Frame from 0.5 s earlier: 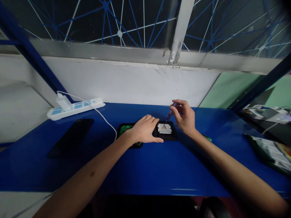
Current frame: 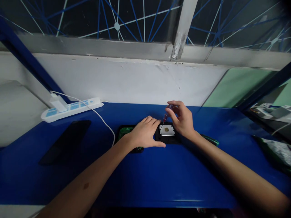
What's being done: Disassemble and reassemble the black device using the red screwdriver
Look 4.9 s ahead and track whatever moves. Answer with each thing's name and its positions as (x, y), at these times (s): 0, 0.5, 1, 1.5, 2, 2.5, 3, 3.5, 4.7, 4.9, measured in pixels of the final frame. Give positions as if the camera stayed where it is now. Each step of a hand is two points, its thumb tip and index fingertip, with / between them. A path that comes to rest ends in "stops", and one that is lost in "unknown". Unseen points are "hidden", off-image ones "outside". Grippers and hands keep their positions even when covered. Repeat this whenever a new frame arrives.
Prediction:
right hand: (167, 110)/(168, 104) (167, 111)/(167, 104) (164, 112)/(164, 107) (167, 109)/(165, 105) (166, 110)/(167, 108) (165, 112)/(165, 109) (170, 108)/(163, 104) (168, 111)/(163, 105) (164, 115)/(165, 111) (165, 113)/(165, 110)

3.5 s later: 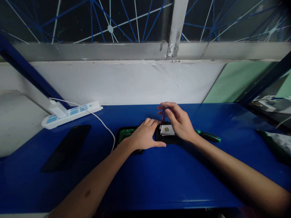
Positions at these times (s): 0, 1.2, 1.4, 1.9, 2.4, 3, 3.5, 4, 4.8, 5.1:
right hand: (167, 110)/(161, 104) (163, 114)/(164, 110) (164, 112)/(164, 109) (164, 113)/(163, 106) (166, 111)/(162, 105) (168, 111)/(163, 105) (164, 112)/(164, 109) stops

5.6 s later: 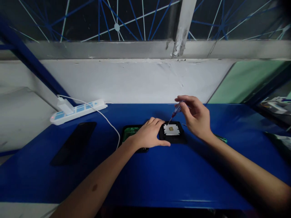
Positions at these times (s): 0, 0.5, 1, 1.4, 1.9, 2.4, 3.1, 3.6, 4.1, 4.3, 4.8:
red screwdriver with translucent handle: (175, 113) (182, 114) (186, 114) (187, 114) (195, 123) (193, 133) (197, 140) stops
left hand: (171, 146)/(167, 124) (171, 140)/(167, 121) (162, 124)/(161, 124) (160, 124)/(160, 124) (156, 122)/(157, 122) (167, 136)/(165, 122) (169, 148)/(168, 124) (168, 148)/(167, 124) (169, 148)/(165, 120) (169, 142)/(166, 118) (167, 133)/(167, 119)
right hand: (181, 104)/(178, 98) (191, 110)/(190, 106) (190, 112)/(190, 108) (190, 112)/(190, 108) (184, 113)/(182, 111) (184, 122)/(184, 120) (176, 137)/(173, 126) (174, 138)/(173, 127) (176, 136)/(176, 122) (176, 136)/(176, 121) (175, 135)/(175, 119)

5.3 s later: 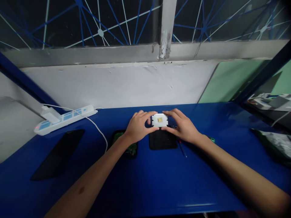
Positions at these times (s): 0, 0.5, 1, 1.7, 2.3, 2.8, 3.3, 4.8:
left hand: (158, 127)/(157, 113) (157, 128)/(157, 117) (155, 129)/(156, 117) (163, 134)/(160, 117) (159, 133)/(158, 118) (154, 130)/(155, 117) (155, 130)/(155, 117) (163, 135)/(159, 119)
right hand: (163, 128)/(162, 113) (163, 131)/(162, 117) (162, 135)/(163, 119) (158, 140)/(157, 118) (162, 132)/(161, 118) (163, 130)/(162, 117) (162, 131)/(163, 116) (159, 138)/(157, 117)

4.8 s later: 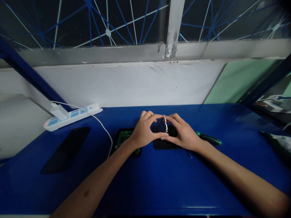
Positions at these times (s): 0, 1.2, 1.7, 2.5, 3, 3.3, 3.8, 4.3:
silver metal plate with yellow pad: (165, 124) (163, 124) (164, 124) (166, 127) (166, 133) stops
left hand: (167, 135)/(164, 118) (161, 131)/(160, 118) (160, 131)/(159, 118) (162, 136)/(160, 123) (163, 142)/(160, 129) (164, 143)/(161, 129) (164, 141)/(160, 132) (163, 137)/(162, 130)
right hand: (163, 137)/(162, 117) (168, 133)/(166, 118) (170, 132)/(167, 118) (169, 136)/(168, 124) (170, 141)/(167, 129) stops

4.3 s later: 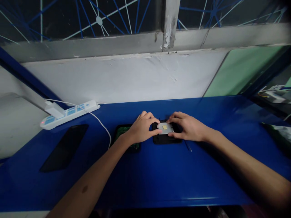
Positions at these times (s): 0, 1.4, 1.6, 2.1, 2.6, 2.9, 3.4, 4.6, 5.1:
red screwdriver with translucent handle: (186, 142) (186, 142) (186, 142) (186, 142) (183, 134) (183, 135) (188, 134) (132, 132) (136, 129)
left hand: (162, 131)/(161, 125) (162, 133)/(161, 127) (161, 129)/(160, 124) (161, 128)/(161, 124) (160, 127)/(160, 124) (165, 142)/(161, 125) (164, 152)/(162, 123) (141, 117)/(146, 116) (142, 118)/(147, 117)
right hand: (170, 135)/(167, 124) (170, 137)/(166, 125) (172, 122)/(170, 118) (177, 120)/(176, 119) (178, 122)/(175, 120) (179, 119)/(177, 119) (178, 124)/(176, 121) (162, 124)/(169, 121) (166, 121)/(171, 117)

